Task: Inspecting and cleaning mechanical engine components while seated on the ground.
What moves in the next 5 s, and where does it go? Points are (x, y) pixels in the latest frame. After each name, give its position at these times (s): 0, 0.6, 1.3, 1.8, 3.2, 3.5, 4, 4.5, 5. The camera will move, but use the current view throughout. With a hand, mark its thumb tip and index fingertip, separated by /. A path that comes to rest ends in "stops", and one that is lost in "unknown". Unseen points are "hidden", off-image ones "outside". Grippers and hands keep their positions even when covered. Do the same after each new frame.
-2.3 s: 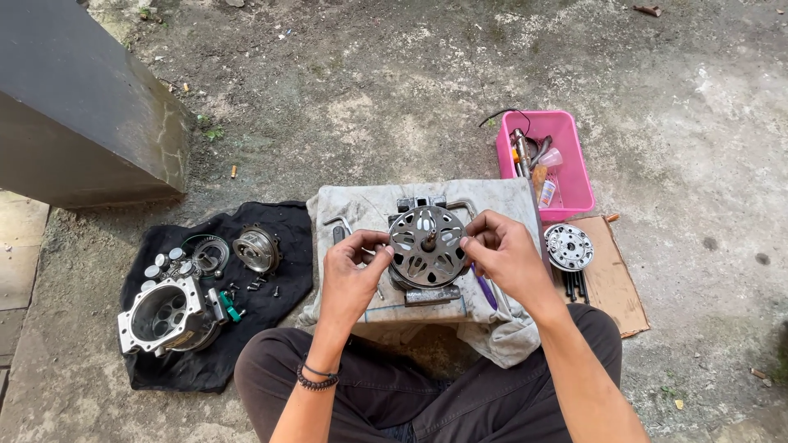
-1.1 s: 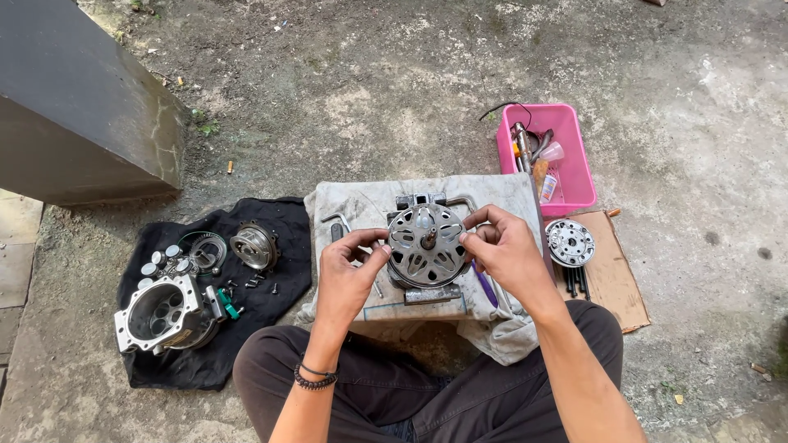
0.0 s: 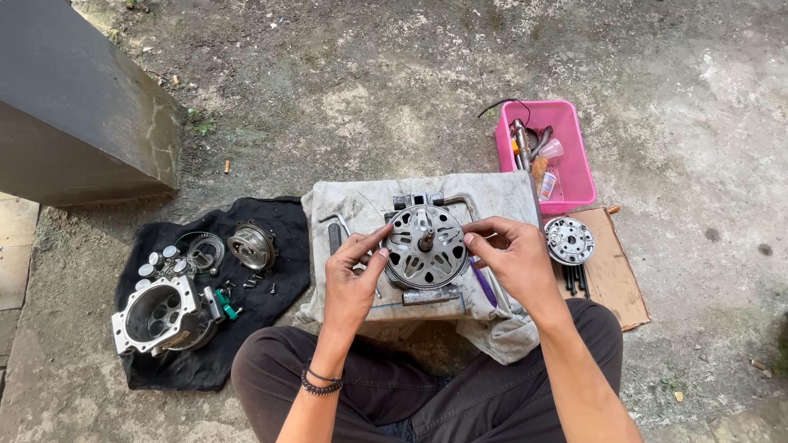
round perforated metal valve plate: (569, 239) (569, 239) (569, 239) (569, 239) (569, 239) (569, 239) (569, 230) (585, 233) (629, 228)
left hand: (385, 252)/(391, 224) (385, 250)/(393, 225) (406, 265)/(391, 223) (407, 269)/(391, 227) (568, 320)/(579, 308) (570, 301)/(577, 287) (547, 282)/(552, 271) (538, 280)/(543, 267) (537, 281)/(543, 269)
right hand: (465, 239)/(462, 231) (464, 243)/(462, 233) (464, 248)/(465, 229) (464, 248)/(463, 229) (616, 241)/(616, 234) (574, 241)/(603, 233) (577, 248)/(590, 248) (592, 244)/(602, 243) (630, 240)/(642, 238)

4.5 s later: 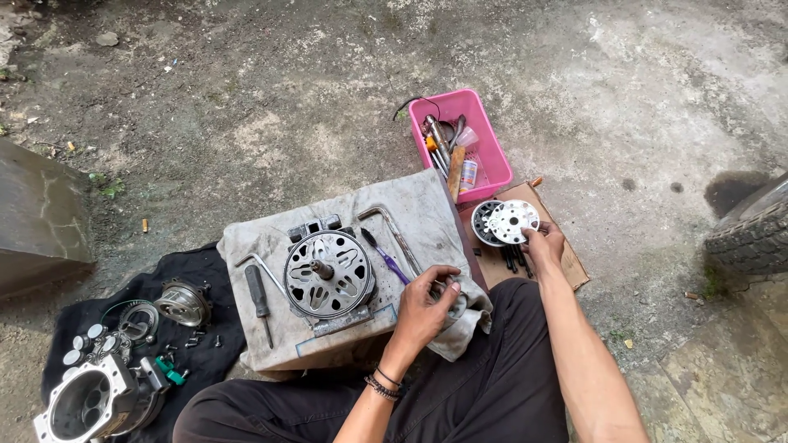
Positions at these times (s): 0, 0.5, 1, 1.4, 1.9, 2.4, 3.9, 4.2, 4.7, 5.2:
round perforated metal valve plate: (513, 221) (544, 213) (467, 265) (395, 324) (348, 332) (340, 348) (411, 355) (424, 339) (457, 342) (438, 333)
light grey rag: (464, 320) (464, 320) (464, 320) (464, 320) (464, 320) (464, 320) (476, 293) (465, 289) (478, 279) (478, 269)
left hand: (458, 290)/(461, 275) (456, 291)/(461, 277) (432, 321)/(425, 281) (383, 340)/(386, 311) (328, 342)/(336, 318) (328, 353)/(326, 321) (414, 336)/(428, 329) (437, 334)/(435, 296) (465, 344)/(462, 300) (424, 320)/(452, 312)
right hand: (526, 228)/(535, 225) (554, 220)/(564, 216) (507, 273)/(512, 250) (461, 311)/(460, 274) (429, 311)/(421, 282) (412, 304)/(412, 302) (470, 346)/(471, 330) (454, 378)/(438, 331) (479, 342)/(468, 293) (451, 339)/(457, 285)

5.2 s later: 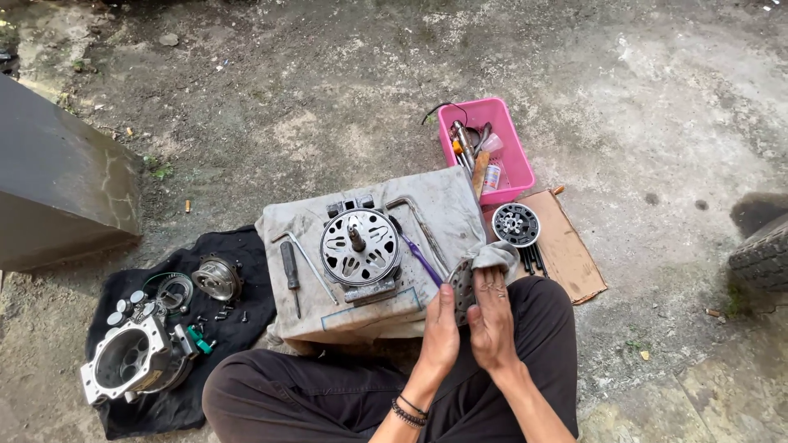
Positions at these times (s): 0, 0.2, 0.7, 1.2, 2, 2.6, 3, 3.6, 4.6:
round perforated metal valve plate: (462, 290) (459, 278) (462, 292) (460, 292) (458, 299) (462, 298) (455, 288) (452, 289) (466, 271)
light grey rag: (495, 261) (486, 274) (499, 256) (498, 267) (499, 278) (500, 277) (499, 278) (503, 265) (501, 267)
left hand: (447, 288)/(471, 288) (441, 282)/(469, 280) (440, 286)/(464, 281) (442, 281)/(456, 277) (481, 312)/(448, 269) (468, 320)/(452, 269) (458, 310)/(440, 262) (428, 286)/(450, 273) (441, 277)/(461, 296)
right hand: (470, 308)/(477, 263) (462, 341)/(449, 291) (487, 299)/(489, 265) (485, 305)/(494, 284) (492, 310)/(506, 290) (497, 307)/(509, 288) (491, 314)/(501, 290) (461, 319)/(460, 284) (456, 322)/(449, 280)

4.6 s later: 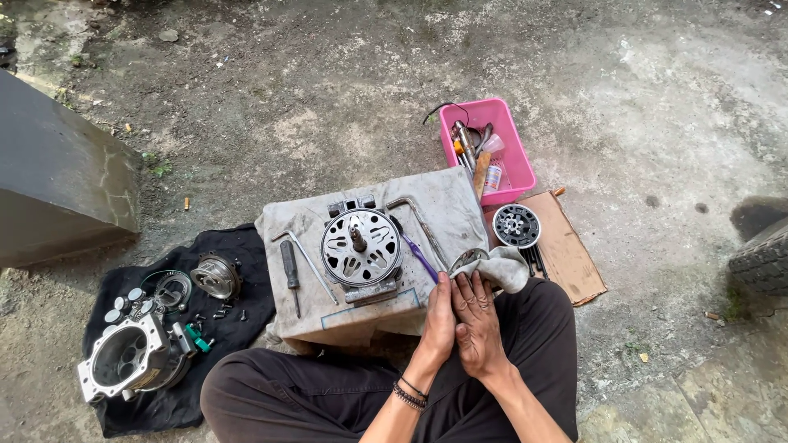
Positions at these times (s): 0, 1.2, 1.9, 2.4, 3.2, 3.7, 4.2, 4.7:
round perforated metal valve plate: (467, 273) (459, 231) (447, 232) (441, 232) (452, 236) (458, 252) stops
light grey rag: (502, 269) (489, 299) stops
wooden-handled brush: (480, 175) (480, 175) (501, 170) (511, 178) stops
small dark piece of sandpaper: hidden (492, 263) (492, 263) (492, 263) hidden hidden (483, 256) (478, 248)
left hand: (442, 280)/(462, 299) (439, 229)/(443, 213) (429, 230)/(430, 218) (422, 231)/(423, 218) (433, 235)/(438, 219) (445, 242)/(442, 227) (451, 244)/(445, 225) (478, 270)/(445, 229)
right hand: (456, 325)/(450, 282) (538, 221)/(551, 201) (489, 204)/(494, 193) (505, 210)/(500, 198) (489, 253)/(485, 249) (518, 245)/(511, 243) (485, 260)/(484, 254) (477, 256)/(481, 244)

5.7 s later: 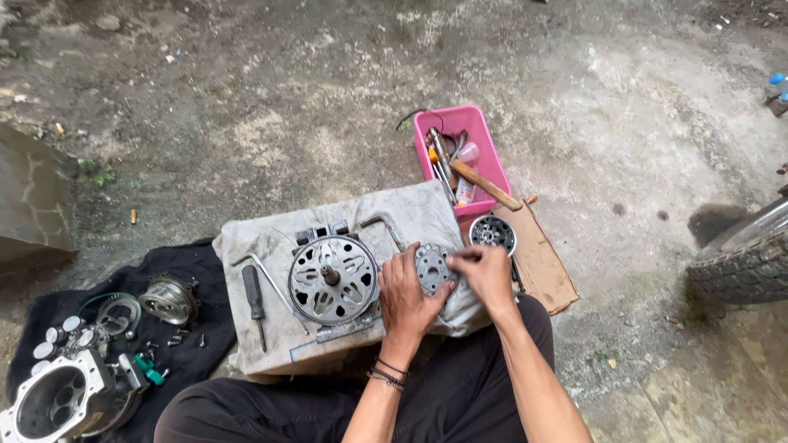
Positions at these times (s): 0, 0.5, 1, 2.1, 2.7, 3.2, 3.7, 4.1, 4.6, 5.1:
small dark piece of sandpaper: (449, 260) (450, 267) (448, 266) (439, 248) (439, 245) (441, 250) (437, 250) (434, 247) (432, 249) (426, 256)
right hand: (447, 263)/(453, 257) (450, 271)/(452, 265) (449, 273)/(450, 265) (441, 252)/(441, 245) (442, 251)/(443, 243) (440, 254)/(444, 248) (441, 254)/(442, 246) (435, 253)/(436, 245) (434, 255)/(432, 246) (429, 260)/(427, 252)

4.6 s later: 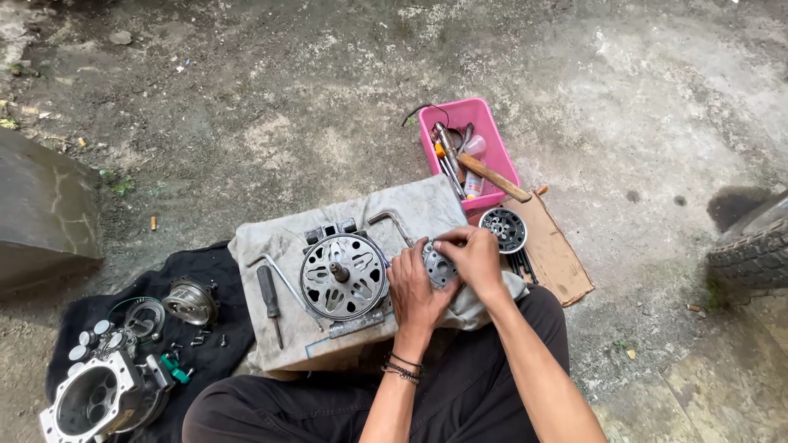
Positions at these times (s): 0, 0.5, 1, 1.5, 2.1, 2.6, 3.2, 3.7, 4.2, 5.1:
small dark piece of sandpaper: (435, 242) (429, 249) (429, 247) (436, 243) (444, 248) (430, 248) (430, 232) (426, 236) (422, 248) (422, 255)
left hand: (458, 277)/(428, 238) (460, 275)/(428, 235) (458, 274)/(427, 235) (463, 277)/(427, 237) (464, 277)/(427, 236) (460, 275)/(427, 237) (459, 278)/(417, 248) stops
right hand: (437, 248)/(435, 239) (432, 253)/(430, 245) (433, 252)/(431, 245) (439, 248)/(437, 241) (447, 253)/(447, 245) (433, 253)/(431, 244) (432, 238)/(434, 232) (424, 240)/(425, 236) (426, 254)/(427, 246) (429, 259)/(424, 256)

